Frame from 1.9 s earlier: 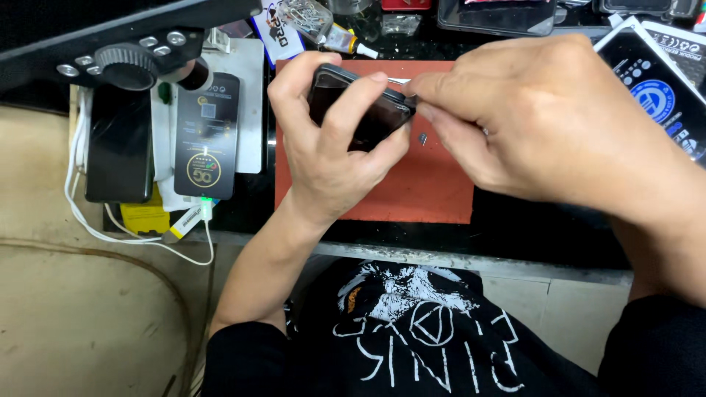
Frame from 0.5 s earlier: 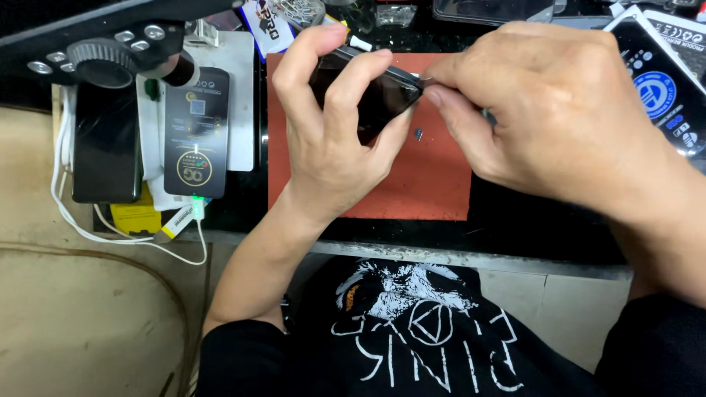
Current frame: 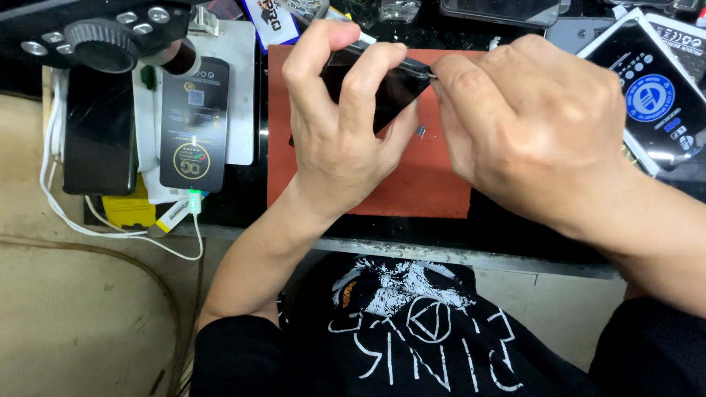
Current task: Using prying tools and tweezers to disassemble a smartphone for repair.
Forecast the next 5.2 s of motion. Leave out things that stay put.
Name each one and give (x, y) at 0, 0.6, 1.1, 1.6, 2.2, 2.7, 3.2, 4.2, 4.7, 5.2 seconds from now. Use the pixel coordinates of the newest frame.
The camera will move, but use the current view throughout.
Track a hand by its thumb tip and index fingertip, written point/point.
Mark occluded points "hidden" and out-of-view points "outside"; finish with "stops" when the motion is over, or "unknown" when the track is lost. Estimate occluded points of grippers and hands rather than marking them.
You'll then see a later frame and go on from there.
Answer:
black smartphone: (370, 92) (362, 92) (375, 97) (351, 87) (374, 88) (372, 90) (366, 91) (381, 92) stops
flat metal pry tool with black grip: (434, 77) (438, 82) (441, 85) (471, 101) (444, 75) (444, 76) (431, 76) (480, 96) (484, 97) (480, 106)
left hand: (391, 74)/(392, 46) (390, 73)/(389, 49) (402, 89)/(393, 55) (401, 78)/(403, 64) (405, 79)/(410, 49) (405, 79)/(414, 49) (388, 78)/(404, 47) (430, 88)/(426, 76) (430, 83)/(433, 76) (427, 87)/(434, 84)
right hand: (454, 64)/(456, 75) (449, 72)/(451, 70) (456, 88)/(443, 82) (440, 91)/(430, 84) (452, 65)/(446, 66) (452, 68)/(440, 59) (455, 57)/(454, 70) (460, 87)/(442, 92) (468, 84)/(451, 93) (463, 89)/(443, 92)

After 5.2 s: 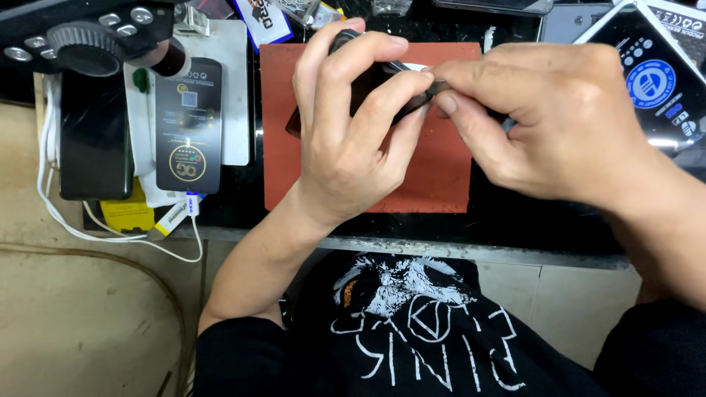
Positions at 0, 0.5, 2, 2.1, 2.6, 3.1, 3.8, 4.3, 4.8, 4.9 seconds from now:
black smartphone: (367, 88) (366, 89) (325, 87) (321, 87) (311, 97) (289, 118) (294, 130) (307, 140) (311, 142) (314, 143)
flat metal pry tool with black grip: (469, 101) (465, 106) (423, 84) (420, 85) (407, 101) (388, 117) (380, 128) (381, 137) (379, 143) (380, 143)
left hand: (415, 84)/(421, 81) (410, 78)/(422, 75) (371, 85)/(364, 49) (367, 86)/(359, 50) (357, 95)/(344, 73) (332, 111)/(323, 106) (270, 137)/(321, 115) (278, 139)/(320, 123) (281, 140)/(330, 121) (281, 138)/(331, 123)
right hand: (451, 85)/(432, 89) (443, 85)/(428, 82) (391, 67)/(375, 75) (388, 68)/(372, 77) (376, 81)/(362, 79) (356, 101)/(338, 94) (358, 111)/(336, 102) (354, 120)/(341, 109) (358, 126)/(345, 112) (359, 128)/(346, 110)

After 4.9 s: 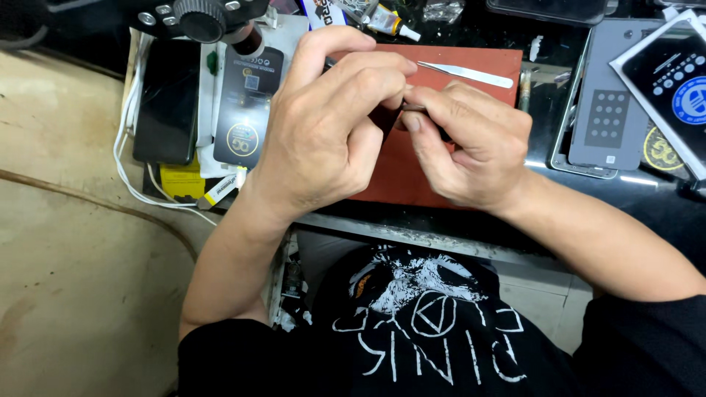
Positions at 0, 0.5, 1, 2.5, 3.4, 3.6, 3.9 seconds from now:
flat metal pry tool with black grip: (432, 122) (430, 122) (421, 111) (420, 114) (402, 121) (403, 126) (405, 129)
left hand: (347, 107)/(396, 94) (376, 101)/(394, 95) (367, 96)/(390, 96) (357, 103)/(403, 77) (360, 109)/(405, 94) (362, 113)/(403, 99) (386, 109)/(400, 106)
right hand: (415, 107)/(405, 90) (414, 108)/(405, 89) (417, 103)/(405, 87) (414, 112)/(411, 89) (404, 128)/(405, 102) (403, 132)/(406, 106) (404, 133)/(404, 111)

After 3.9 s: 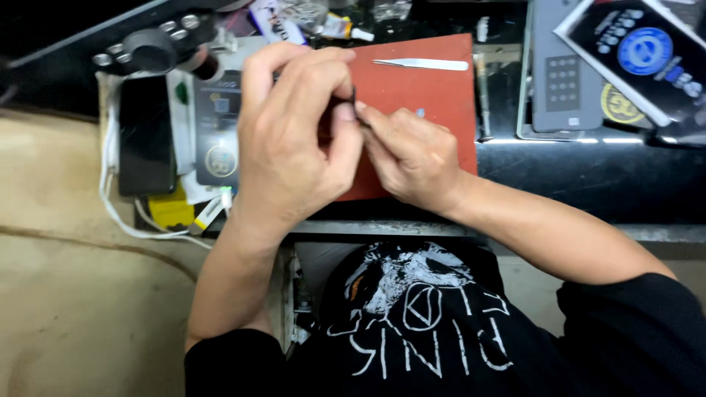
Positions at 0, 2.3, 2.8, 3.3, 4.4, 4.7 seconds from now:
black smartphone: (329, 119) (315, 116) (303, 143) (310, 149) (313, 144) (308, 136)
flat metal pry tool with black grip: (366, 125) (403, 115) stops
thin white plastic card: hidden hidden (410, 134) (393, 165) (367, 143) (377, 153)
left hand: (331, 106)/(340, 100) (332, 109)/(322, 118) (316, 120)/(313, 131) (318, 133)/(314, 139) (314, 136)/(312, 135) (331, 134)/(305, 96)

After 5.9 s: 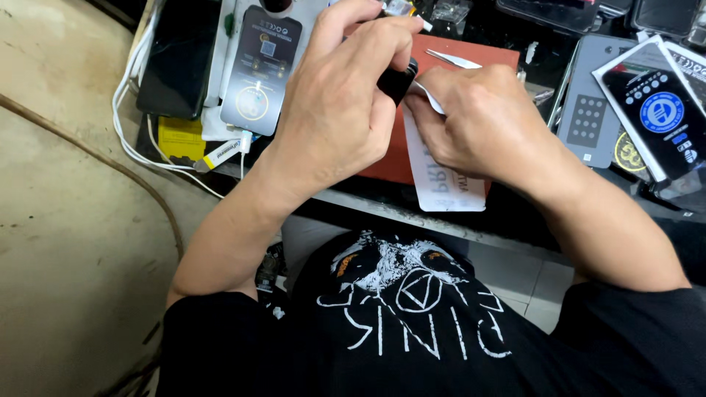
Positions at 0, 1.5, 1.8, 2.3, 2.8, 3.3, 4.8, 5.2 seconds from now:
black smartphone: (392, 83) (375, 69) (392, 71) (399, 75) (408, 76) (419, 77) (436, 86) (439, 89)
thin white plastic card: (436, 154) (452, 99) (459, 109) (471, 141) (478, 142) (496, 122) (512, 100) (481, 78)
left hand: (356, 97)/(396, 62) (401, 100)/(330, 34) (408, 100)/(346, 36) (418, 102)/(363, 38) (415, 99)/(373, 39) (423, 98)/(384, 45) (418, 86)/(438, 57) (426, 84)/(447, 63)
right hand: (413, 99)/(440, 104) (450, 72)/(448, 66) (457, 70)/(448, 68) (490, 86)/(452, 81) (494, 88)/(456, 88) (478, 90)/(475, 86) (489, 72)/(489, 80) (487, 77)/(486, 82)

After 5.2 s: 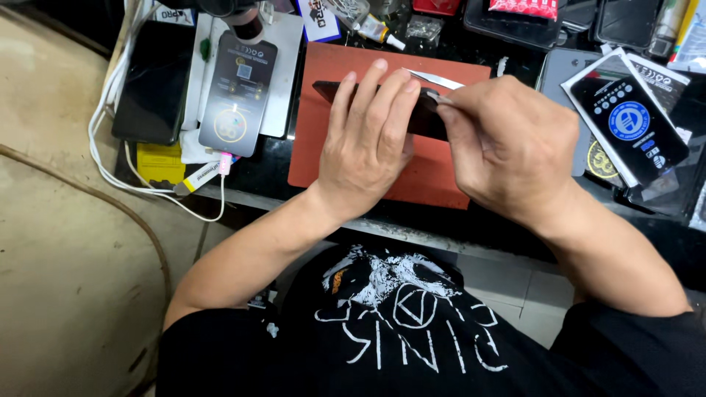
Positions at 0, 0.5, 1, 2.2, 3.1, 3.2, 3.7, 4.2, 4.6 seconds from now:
black smartphone: (406, 110) (402, 113) (408, 119) (397, 142) (368, 136) (368, 134) (371, 118) (372, 119) (378, 119)
thin white plastic card: (443, 100) (469, 125) (462, 118) (445, 158) (372, 127) (371, 121) (381, 98) (377, 101) (368, 100)
left hand: (395, 105)/(411, 86) (396, 106)/(409, 85) (406, 123)/(419, 92) (384, 134)/(388, 111) (370, 134)/(359, 104) (373, 135)/(357, 102) (374, 122)/(339, 76) (368, 121)/(347, 80) (370, 120)/(355, 84)
right hand: (449, 100)/(449, 104) (448, 102)/(457, 107) (465, 110)/(476, 117) (440, 156)/(451, 153) (390, 126)/(401, 134) (380, 130)/(400, 129) (377, 115)/(394, 106) (389, 99)/(397, 107) (387, 99)/(412, 105)

